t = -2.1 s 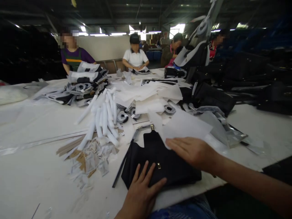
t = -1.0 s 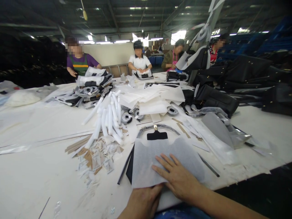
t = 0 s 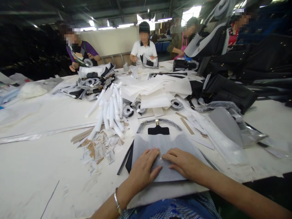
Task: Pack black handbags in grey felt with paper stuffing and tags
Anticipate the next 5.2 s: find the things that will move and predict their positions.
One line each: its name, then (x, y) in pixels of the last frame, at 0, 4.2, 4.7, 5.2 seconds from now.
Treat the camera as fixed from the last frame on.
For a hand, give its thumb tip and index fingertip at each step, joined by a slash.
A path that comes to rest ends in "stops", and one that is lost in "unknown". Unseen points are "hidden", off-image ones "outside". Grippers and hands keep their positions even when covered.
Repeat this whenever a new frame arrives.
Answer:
thin grey felt sheet: (164, 158) hidden hidden (162, 151)

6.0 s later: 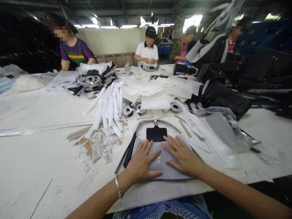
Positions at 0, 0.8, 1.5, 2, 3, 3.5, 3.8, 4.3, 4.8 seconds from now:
flat white foam pad: (156, 103) (156, 103) (156, 103) (156, 103) (156, 103) (156, 103) (156, 102) (159, 152) (155, 160)
left hand: (161, 176)/(161, 151) (161, 176)/(160, 151) (161, 175)/(156, 153) (156, 175)/(167, 170) (155, 177)/(166, 170) (159, 178)/(164, 170) (159, 178)/(162, 169) (158, 179)/(165, 170) (159, 180)/(165, 170)
right hand: (167, 162)/(161, 147) (164, 146)/(156, 141) (172, 161)/(159, 157) (167, 160)/(159, 159) (172, 180)/(167, 159) (160, 115)/(161, 110) (153, 113)/(155, 109) (186, 167)/(167, 149) (182, 171)/(164, 163)

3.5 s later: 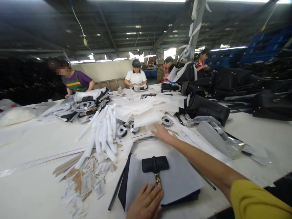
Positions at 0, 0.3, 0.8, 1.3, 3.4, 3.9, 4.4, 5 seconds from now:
flat white foam pad: (147, 119) (148, 119) (153, 171) (152, 182) hidden (158, 181) (159, 182) (161, 178)
white paper stuffing roll: hidden hidden hidden hidden (116, 136) (117, 139) (164, 206) (188, 198)
right hand: (152, 131)/(153, 126) (146, 130)/(148, 126) (182, 183)/(161, 165) (182, 190)/(162, 184) (125, 138)/(125, 138) (127, 141)/(128, 139) (188, 170)/(181, 164) (184, 202)/(175, 199)

